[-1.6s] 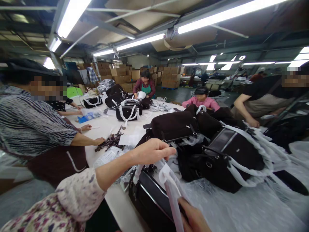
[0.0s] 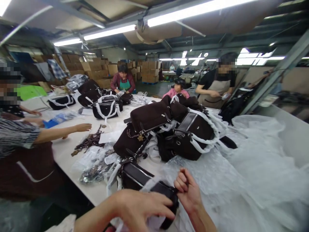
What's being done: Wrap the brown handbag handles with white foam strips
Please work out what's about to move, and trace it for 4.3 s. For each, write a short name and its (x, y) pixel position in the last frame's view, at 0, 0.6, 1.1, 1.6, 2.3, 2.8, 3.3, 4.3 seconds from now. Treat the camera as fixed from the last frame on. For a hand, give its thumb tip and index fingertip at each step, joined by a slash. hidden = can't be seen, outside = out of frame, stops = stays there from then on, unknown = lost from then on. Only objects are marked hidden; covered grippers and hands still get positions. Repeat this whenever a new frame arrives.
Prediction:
brown handbag with flower charm: (147, 187) (148, 187) (147, 185) (147, 185) (145, 182) (141, 181) (160, 169) (147, 163)
left hand: outside/(169, 226) (172, 201)/(177, 207) (175, 205)/(172, 209) (179, 223)/(171, 228) (173, 193)/(168, 206) unknown
right hand: (184, 168)/(181, 171) (190, 177)/(182, 181) (180, 202)/(172, 216) (178, 202)/(174, 212) (164, 204)/(162, 213) (141, 186)/(146, 182) (158, 152)/(159, 156) (140, 196)/(138, 197)

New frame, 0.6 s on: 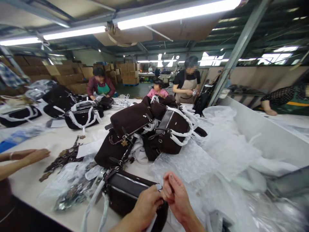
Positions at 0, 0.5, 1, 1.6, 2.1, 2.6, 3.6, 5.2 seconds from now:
brown handbag with flower charm: (133, 197) (133, 193) (133, 194) (131, 191) (127, 191) (145, 172) (132, 170) (132, 169)
left hand: (159, 202)/(164, 207) (163, 205)/(160, 211) (166, 224)/(160, 231) (159, 194)/(156, 209) unknown
right hand: (170, 175)/(165, 180) (166, 201)/(161, 219) (163, 203)/(162, 213) (150, 209)/(150, 219) (128, 196)/(132, 190) (142, 155)/(144, 159) (126, 208)/(124, 210) (119, 206)/(119, 212)

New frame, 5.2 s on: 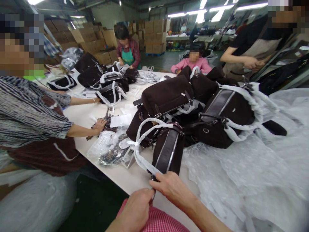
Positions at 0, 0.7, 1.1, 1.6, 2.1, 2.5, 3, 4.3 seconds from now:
left hand: (147, 202)/(154, 210) (143, 197)/(149, 183) (146, 201)/(147, 189) (142, 198)/(136, 200) (145, 206)/(143, 198) (141, 202)/(141, 195) (145, 185)/(147, 185) (137, 194)/(142, 200)
right hand: (156, 184)/(156, 189) (154, 181)/(157, 186) (153, 182)/(155, 188) (156, 183)/(157, 190) (152, 185)/(155, 190) (150, 181)/(151, 187) (151, 182)/(150, 182) (157, 182)/(155, 184)

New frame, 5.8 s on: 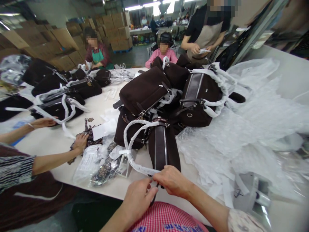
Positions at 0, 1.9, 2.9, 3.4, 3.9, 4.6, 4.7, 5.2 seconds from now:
brown handbag with flower charm: (164, 148) (170, 151) (179, 153) (182, 152) (185, 153) (180, 154) (180, 154) (178, 154)
white foam strip: hidden (224, 185) (225, 226) (238, 230) (239, 221) (226, 193) (223, 193) (213, 192)
left hand: (155, 188)/(155, 188) (168, 183)/(169, 185) (198, 187)/(198, 189) (200, 189)/(203, 195) (208, 199)/(213, 206) (202, 184)/(204, 188) (201, 184)/(202, 187) (209, 194)/(207, 184)
right hand: (162, 184)/(157, 184) (233, 190)/(225, 188) (228, 231)/(220, 225) (219, 212)/(213, 204) (223, 211)/(217, 207) (232, 200)/(220, 192) (227, 199)/(216, 187) (223, 190)/(205, 171)

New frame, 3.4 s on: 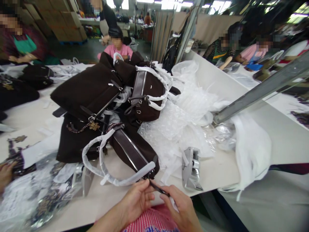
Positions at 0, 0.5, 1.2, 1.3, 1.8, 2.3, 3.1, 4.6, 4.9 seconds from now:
brown handbag with flower charm: (135, 151) (133, 153) (130, 155) stops
white foam strip: (174, 204) (170, 198) (165, 177) (165, 177) (157, 180) (155, 171) (153, 182) (151, 178) (150, 174)
left hand: (151, 181)/(153, 185) (152, 189)/(157, 194) (147, 178)/(150, 180) (146, 178)/(148, 179) (151, 185)/(152, 176) (146, 172)/(145, 179) (151, 177)/(147, 185) (150, 180)/(153, 173) (150, 180)/(154, 171)
right hand: (163, 195)/(158, 190) (158, 197)/(157, 194) (168, 181)/(162, 177) (167, 181)/(160, 174) (167, 174)/(153, 163) (173, 169)/(172, 171) (155, 184)/(157, 183) (155, 180)/(152, 178) (153, 176)/(151, 177)

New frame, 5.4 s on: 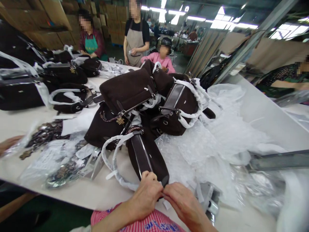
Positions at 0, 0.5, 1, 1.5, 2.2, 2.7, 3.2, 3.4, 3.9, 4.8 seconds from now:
brown handbag with flower charm: (147, 158) (148, 158) (150, 159) (148, 159) (146, 165) (142, 166) (143, 168) (144, 167) stops
white foam strip: (162, 187) (161, 184) (168, 194) (164, 210) outside outside (134, 229) (135, 230) outside outside
left hand: (159, 193)/(158, 200) (152, 196)/(161, 191) (165, 199)/(168, 198) (156, 195)/(165, 186) (158, 218)/(161, 220) outside outside outside (146, 219)/(144, 225) (144, 206)/(146, 213)
right hand: (166, 196)/(162, 197) (166, 196)/(167, 201) (171, 208)/(171, 212) (161, 201)/(160, 195) (147, 205)/(145, 199) (150, 212)/(138, 213) (147, 213)/(140, 211) (145, 211)/(143, 209) (149, 199)/(148, 206) (147, 199)/(141, 205)

